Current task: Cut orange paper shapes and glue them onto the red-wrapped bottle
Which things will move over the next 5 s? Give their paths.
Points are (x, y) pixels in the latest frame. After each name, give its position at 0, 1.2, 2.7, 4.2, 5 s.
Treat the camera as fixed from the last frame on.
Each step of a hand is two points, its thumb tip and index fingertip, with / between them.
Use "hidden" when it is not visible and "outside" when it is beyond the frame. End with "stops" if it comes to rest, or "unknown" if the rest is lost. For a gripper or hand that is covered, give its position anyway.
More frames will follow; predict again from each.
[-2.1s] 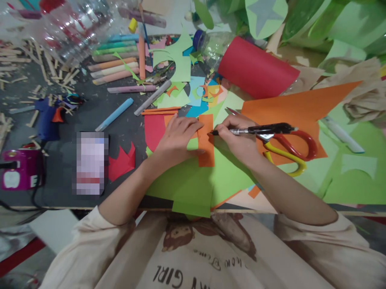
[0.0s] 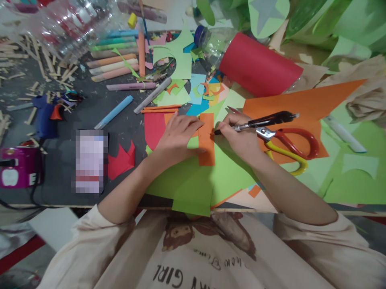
black pen: (255, 123) (245, 132) (255, 124) (250, 137) (241, 141)
small orange paper strip: (206, 140) (206, 139) (206, 140) (204, 133) (204, 132)
left hand: (204, 148)/(203, 126) (204, 148)/(203, 126) (204, 148)/(203, 126) (200, 141)/(201, 121) (206, 149)/(200, 119)
right hand: (218, 125)/(228, 134) (211, 137)/(216, 143) (218, 132)/(228, 138) (207, 134)/(213, 140) (207, 136)/(212, 143)

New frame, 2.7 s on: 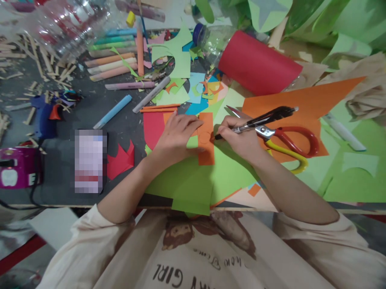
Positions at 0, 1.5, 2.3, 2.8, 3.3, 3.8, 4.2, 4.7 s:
black pen: (255, 123) (249, 136) (241, 140) stops
small orange paper strip: (206, 139) (203, 132) stops
left hand: (203, 148)/(203, 125) (200, 140)/(200, 120) (205, 149)/(199, 118) (203, 147)/(199, 118) (202, 147)/(200, 118) (204, 150)/(200, 119) stops
right hand: (217, 131)/(227, 137) (206, 133)/(213, 139) (206, 135)/(212, 142) (205, 137)/(211, 144) (204, 140)/(208, 147) (204, 141)/(208, 148) (204, 142)/(208, 148) (204, 145)/(208, 151)

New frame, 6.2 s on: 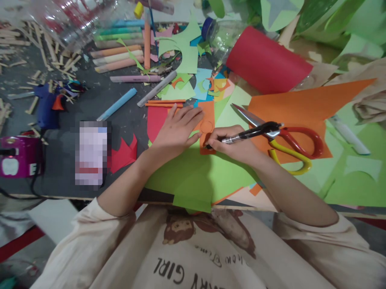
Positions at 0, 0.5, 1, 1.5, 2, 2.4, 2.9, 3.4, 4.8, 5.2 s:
black pen: (243, 135) (242, 135) (260, 127) (256, 129) (255, 128) (261, 123) (261, 124) (265, 123) (255, 126) (254, 131)
small orange paper strip: (207, 128) (207, 128) (205, 125) (205, 125) (205, 125) (205, 125) (205, 125) (204, 122) stops
left hand: (199, 132)/(203, 116) (199, 132)/(204, 116) (199, 133)/(201, 112) (200, 134)/(202, 112) (200, 134)/(202, 112) (199, 133)/(202, 112) (200, 133)/(202, 113) (199, 132)/(199, 111) stops
right hand: (209, 143)/(214, 150) (211, 147)/(217, 153) (221, 124)/(220, 132) (218, 126)/(218, 132) (219, 126)/(219, 133) (221, 126)/(223, 135) (221, 127)/(225, 136) (223, 125)/(223, 134) (220, 135)/(223, 143) (219, 137)/(225, 144)

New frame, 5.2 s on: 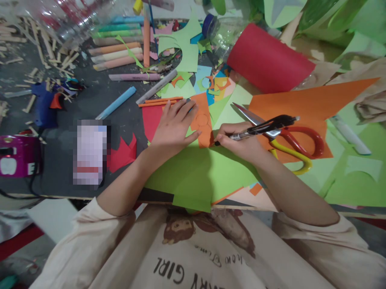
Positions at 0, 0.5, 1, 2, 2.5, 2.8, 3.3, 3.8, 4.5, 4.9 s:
black pen: (255, 131) (257, 129) (255, 131) (273, 117) (256, 124) (255, 123) (255, 123) (253, 126) stops
small orange paper strip: (203, 120) (203, 120) (203, 120) (207, 141) (214, 146) stops
left hand: (200, 130)/(199, 108) (199, 130)/(199, 107) (200, 130)/(200, 107) (201, 143)/(208, 139) (202, 162)/(216, 149) stops
right hand: (219, 137)/(226, 144) (219, 136)/(225, 144) (219, 137)/(227, 145) (232, 113)/(233, 125) (217, 131)/(222, 138) (216, 133)/(222, 140) (215, 132)/(220, 138) (216, 127)/(220, 135) (216, 121)/(222, 131) (219, 117)/(222, 128)

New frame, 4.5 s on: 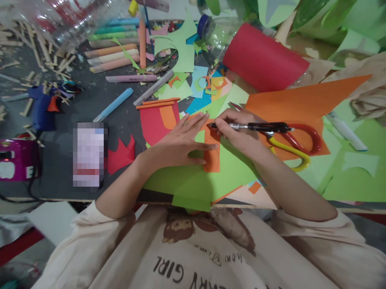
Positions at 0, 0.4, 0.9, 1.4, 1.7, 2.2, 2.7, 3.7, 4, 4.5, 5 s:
black pen: (250, 127) (250, 126) (265, 119) (268, 117) (268, 118) (264, 118) (258, 119) (260, 119) (262, 116) (264, 115) (266, 117)
small orange paper strip: (212, 145) (212, 145) (210, 142) (205, 139) (204, 136) (207, 142) (208, 142) (207, 142) (207, 142) (207, 142) (210, 147)
left hand: (203, 160)/(212, 148) (202, 160)/(213, 147) (203, 153)/(212, 143) (202, 149)/(211, 140) (201, 146)/(210, 141) (203, 151)/(209, 147) (203, 151)/(210, 148) (202, 151)/(210, 148) (202, 151)/(210, 148) (202, 151)/(210, 148) (203, 156)/(211, 152)
right hand: (213, 121)/(220, 131) (216, 117)/(219, 127) (224, 110)/(227, 121) (223, 108)/(229, 123) (220, 113)/(229, 124) (219, 122)/(229, 132) (216, 126)/(226, 134) (219, 123)/(231, 132) (222, 120)/(234, 130) (223, 116)/(233, 128) (225, 109)/(233, 122)

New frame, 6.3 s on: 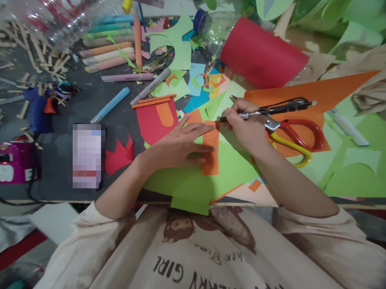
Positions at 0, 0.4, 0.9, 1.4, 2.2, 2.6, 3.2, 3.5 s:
black pen: (265, 111) (266, 111) (265, 112) (266, 110) (269, 113) (252, 122) (248, 124) (259, 116)
left hand: (204, 158)/(211, 152) (202, 155)/(210, 149) (201, 155)/(210, 149) (201, 155)/(210, 149) (203, 159)/(212, 149) (203, 160)/(214, 148) (203, 160)/(215, 149) (202, 139)/(207, 137)
right hand: (224, 112)/(234, 124) (223, 109)/(231, 122) (222, 111)/(232, 123) (222, 112)/(234, 124) (223, 110)/(228, 120) (213, 118)/(214, 125) (211, 120)/(213, 127) (217, 113)/(219, 121)

